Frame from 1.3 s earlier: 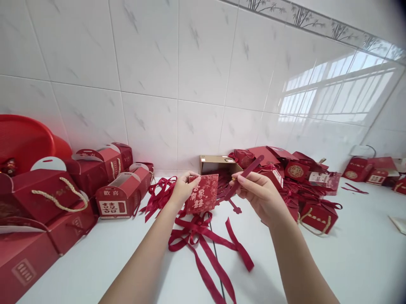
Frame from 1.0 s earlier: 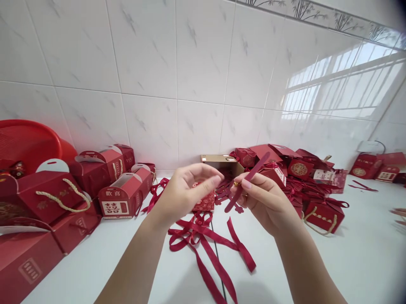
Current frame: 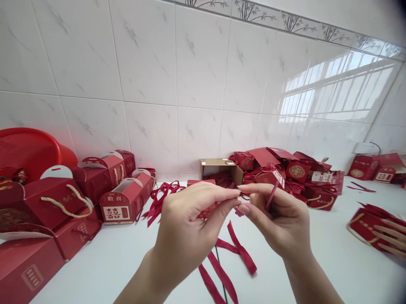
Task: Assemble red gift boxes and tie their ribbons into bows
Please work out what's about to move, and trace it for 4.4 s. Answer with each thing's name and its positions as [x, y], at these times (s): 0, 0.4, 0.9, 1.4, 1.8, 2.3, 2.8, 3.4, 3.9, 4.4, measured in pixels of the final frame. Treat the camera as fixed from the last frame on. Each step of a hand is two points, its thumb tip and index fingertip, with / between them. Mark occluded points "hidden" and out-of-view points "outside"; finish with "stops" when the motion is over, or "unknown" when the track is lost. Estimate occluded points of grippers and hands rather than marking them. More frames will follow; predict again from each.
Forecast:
dark red handle strap: [271, 197] [276, 204] [260, 176] [350, 165] [233, 188] [238, 185] [244, 180] [267, 201] [275, 208] [265, 206]
left hand: [234, 202]/[245, 197] [237, 203]/[249, 199] [223, 188]/[222, 162] [188, 174]/[187, 151] [189, 174]/[190, 161] [186, 171]/[187, 160] [210, 184]/[213, 181] [239, 203]/[247, 206] [250, 208]/[256, 212] [244, 206]/[246, 210]
right hand: [238, 208]/[239, 191] [244, 207]/[244, 193] [248, 182]/[250, 189] [340, 167]/[326, 175] [229, 187]/[231, 190] [222, 192]/[224, 190] [231, 183]/[231, 186] [247, 204]/[247, 211] [257, 211]/[247, 210] [249, 208]/[247, 211]

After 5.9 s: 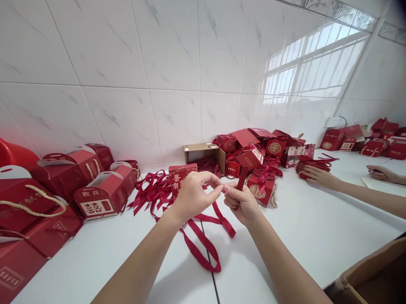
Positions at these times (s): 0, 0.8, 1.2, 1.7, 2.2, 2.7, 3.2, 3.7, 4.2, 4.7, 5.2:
dark red handle strap: [242, 180] [236, 179] [231, 179] [221, 186] [219, 193] [217, 192] [217, 193] [217, 194] [216, 197] [198, 189] [198, 188]
left hand: [221, 186]/[221, 191] [221, 185]/[224, 185] [215, 185]/[221, 186] [217, 184]/[219, 189] [217, 184]/[217, 186] [216, 185]/[221, 180] [215, 182]/[218, 186] [220, 183]/[220, 188] [218, 184]/[217, 187] [200, 173]/[200, 175] [188, 166]/[187, 166]
right hand: [225, 186]/[228, 192] [224, 183]/[229, 193] [221, 185]/[230, 200] [214, 189]/[213, 207] [211, 194]/[208, 212] [209, 196]/[210, 212] [209, 198]/[210, 213] [208, 198]/[208, 214] [205, 203]/[207, 214] [207, 180]/[206, 173] [185, 172]/[188, 168]

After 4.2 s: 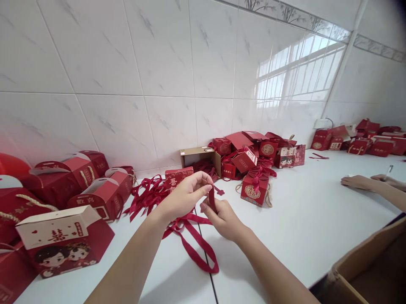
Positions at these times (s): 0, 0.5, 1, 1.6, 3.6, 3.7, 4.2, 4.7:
red floral gift box with Chinese lettering: [178, 179] [178, 179] [178, 179] [181, 187] [177, 188] [177, 187] [176, 185] [188, 179]
dark red handle strap: [212, 198] [194, 191] [193, 189] [196, 178] [182, 184] [183, 184] [184, 184] [194, 183]
left hand: [213, 185]/[212, 188] [195, 175]/[195, 177] [184, 169]/[183, 169] [174, 179]/[161, 167] [170, 158]/[168, 159] [171, 159]/[168, 160] [173, 165]/[170, 163] [199, 178]/[177, 156]
right hand: [201, 205]/[204, 215] [202, 182]/[201, 175] [181, 174]/[184, 170] [193, 161]/[195, 160] [183, 166]/[182, 166] [183, 166]/[182, 166] [186, 164]/[184, 162] [193, 161]/[197, 155]

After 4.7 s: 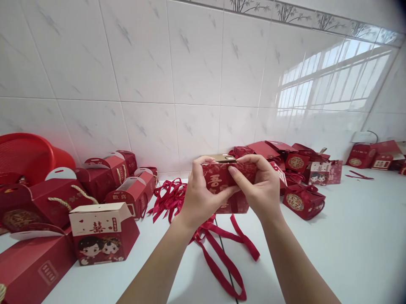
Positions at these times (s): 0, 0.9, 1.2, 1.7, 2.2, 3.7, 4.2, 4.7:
red floral gift box with Chinese lettering: [226, 187] [234, 197] [236, 198] [238, 198] [240, 198] [247, 199] [247, 196] [239, 231]
dark red handle strap: [233, 193] [214, 186] [216, 192] [214, 193] [214, 197] [216, 191] [212, 191] [216, 172]
left hand: [236, 187]/[214, 162] [206, 173]/[220, 166] [216, 186]/[236, 177] [227, 186]/[239, 176] [229, 191]/[239, 190] [220, 192]/[220, 176] [221, 192]/[221, 179] [224, 179]/[207, 154]
right hand: [233, 169]/[238, 163] [242, 190]/[247, 186] [241, 196]/[246, 195] [244, 194]/[248, 195] [245, 195]/[250, 194] [245, 199]/[254, 197] [240, 197]/[243, 197] [239, 194]/[242, 197]

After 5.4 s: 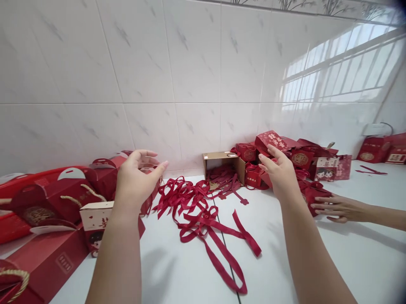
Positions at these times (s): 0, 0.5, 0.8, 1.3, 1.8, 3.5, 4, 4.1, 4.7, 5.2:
red floral gift box with Chinese lettering: [271, 144] [288, 173] stops
red and cream gift box with cartoon couple: [101, 226] [127, 223] [148, 219] [197, 212] [204, 203] [168, 187] hidden hidden hidden hidden
right hand: [259, 153]/[266, 143] [245, 157]/[248, 148] [245, 158]/[245, 151] [199, 197]/[198, 165] [219, 172]/[225, 163] [227, 184]/[229, 179] [211, 181]/[214, 178] [212, 181]/[214, 178] outside/[359, 300] unknown

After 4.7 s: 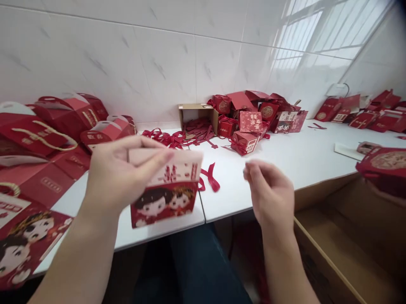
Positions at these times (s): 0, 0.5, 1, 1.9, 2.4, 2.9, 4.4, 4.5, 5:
red and cream gift box with cartoon couple: [165, 189] outside [196, 301] [204, 284] [205, 255] [206, 233] [196, 258] [195, 258] [195, 264]
dark red handle strap: [212, 144] [212, 144] [212, 144] [212, 144] [213, 146] [204, 146] [210, 239] [210, 240] [212, 243]
left hand: [175, 149]/[167, 152] [194, 269]/[194, 276] [191, 265]/[192, 269] [186, 216]/[202, 226] [219, 147]/[216, 144] [209, 140]/[206, 140] [198, 208]/[205, 216] [199, 209]/[206, 217] [200, 216]/[208, 218]
right hand: [248, 165]/[245, 162] [219, 285]/[216, 290] [213, 272]/[205, 273] [214, 248]/[210, 255] unknown

